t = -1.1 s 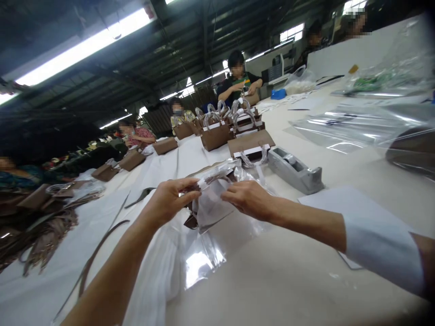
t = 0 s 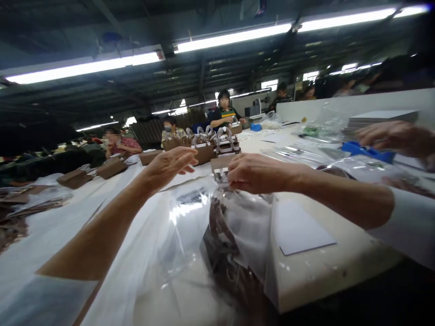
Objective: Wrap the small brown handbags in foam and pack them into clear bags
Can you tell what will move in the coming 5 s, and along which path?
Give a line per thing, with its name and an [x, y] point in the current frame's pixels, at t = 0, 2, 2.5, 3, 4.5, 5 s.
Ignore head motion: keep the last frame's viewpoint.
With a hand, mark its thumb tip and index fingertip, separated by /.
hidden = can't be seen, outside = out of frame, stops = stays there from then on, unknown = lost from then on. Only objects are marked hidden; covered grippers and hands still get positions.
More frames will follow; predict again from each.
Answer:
brown handbag in clear bag: [232, 246] hidden hidden [273, 166] stops
small brown handbag: hidden hidden hidden [232, 201] [208, 226] [208, 226]
white foam sheet: hidden [98, 284] [115, 252] [221, 252] [220, 192] [197, 176]
left hand: [195, 158]/[199, 158] outside/[79, 321] [132, 244]/[130, 255] [245, 287]/[241, 275] unknown

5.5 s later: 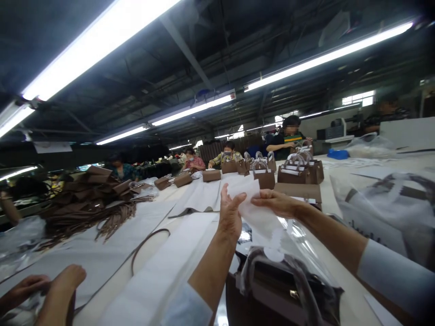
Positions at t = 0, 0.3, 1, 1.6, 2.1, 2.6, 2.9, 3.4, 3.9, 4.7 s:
small brown handbag: [282, 292] [282, 292] outside outside [292, 319] [288, 315] [277, 293] outside outside outside
white foam sheet: [255, 206] [252, 206] [274, 239] [270, 248] [277, 304] [280, 323] [309, 310] [271, 254] [266, 245] [287, 301]
right hand: [251, 202]/[248, 208] [249, 203]/[247, 196] [287, 235]/[284, 243] [292, 245]/[275, 224] [281, 246]/[284, 244] [284, 235]/[287, 237] [283, 225]/[285, 224] unknown

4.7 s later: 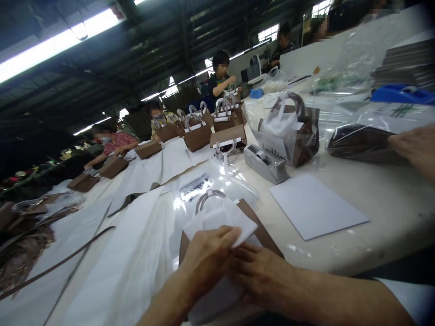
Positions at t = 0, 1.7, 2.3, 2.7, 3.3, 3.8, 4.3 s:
small brown handbag: [224, 249] hidden hidden hidden [216, 256] stops
white foam sheet: [219, 231] hidden hidden hidden [219, 241] stops
piece of clear tape: hidden hidden [285, 167] [288, 182] [252, 258] [242, 251] [250, 262]
right hand: [238, 301]/[226, 276] [277, 148]/[277, 151] [285, 167]/[293, 168] [284, 173]/[289, 178] [252, 256]/[262, 262] [243, 250]/[252, 253] [249, 260]/[259, 264]

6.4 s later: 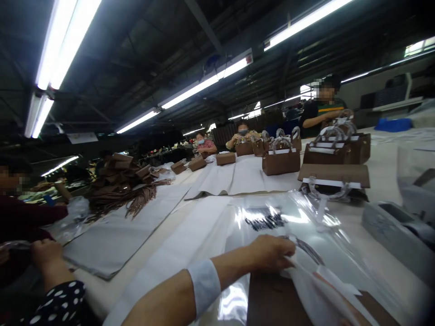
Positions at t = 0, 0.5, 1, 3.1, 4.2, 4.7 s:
small brown handbag: [309, 303] [311, 317] outside outside outside outside
white foam sheet: [326, 294] [321, 306] outside outside outside outside
left hand: [292, 272]/[289, 262] [288, 288]/[281, 273] outside outside outside outside

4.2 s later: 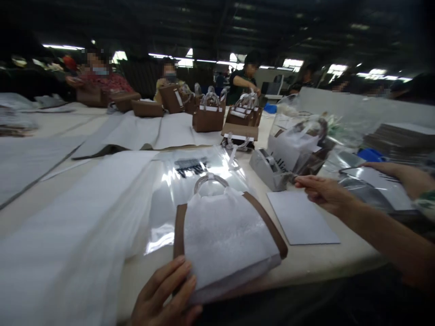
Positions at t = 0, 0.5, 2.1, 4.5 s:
small brown handbag: [228, 237] [235, 232] [233, 236] [304, 201]
white foam sheet: [228, 240] [233, 230] [231, 233] [309, 204]
clear plastic bag with logo: [187, 186] [187, 186] [187, 186] [201, 191]
piece of clear tape: [291, 178] [200, 282] hidden hidden
left hand: [189, 303]/[195, 289] [194, 311]/[193, 294] [189, 315]/[211, 314] [192, 230]/[195, 230]
right hand: [295, 183]/[291, 188] [205, 284]/[201, 297] [235, 321]/[226, 316] [220, 209]/[220, 215]

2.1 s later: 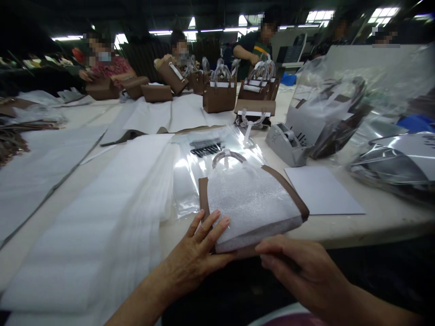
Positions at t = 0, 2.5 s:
small brown handbag: [251, 204] [329, 169]
white foam sheet: [250, 201] [336, 171]
clear plastic bag with logo: [204, 163] [218, 167]
left hand: [220, 256]/[239, 255] [213, 199]/[216, 199]
right hand: [262, 255]/[254, 252] [239, 181]/[238, 186]

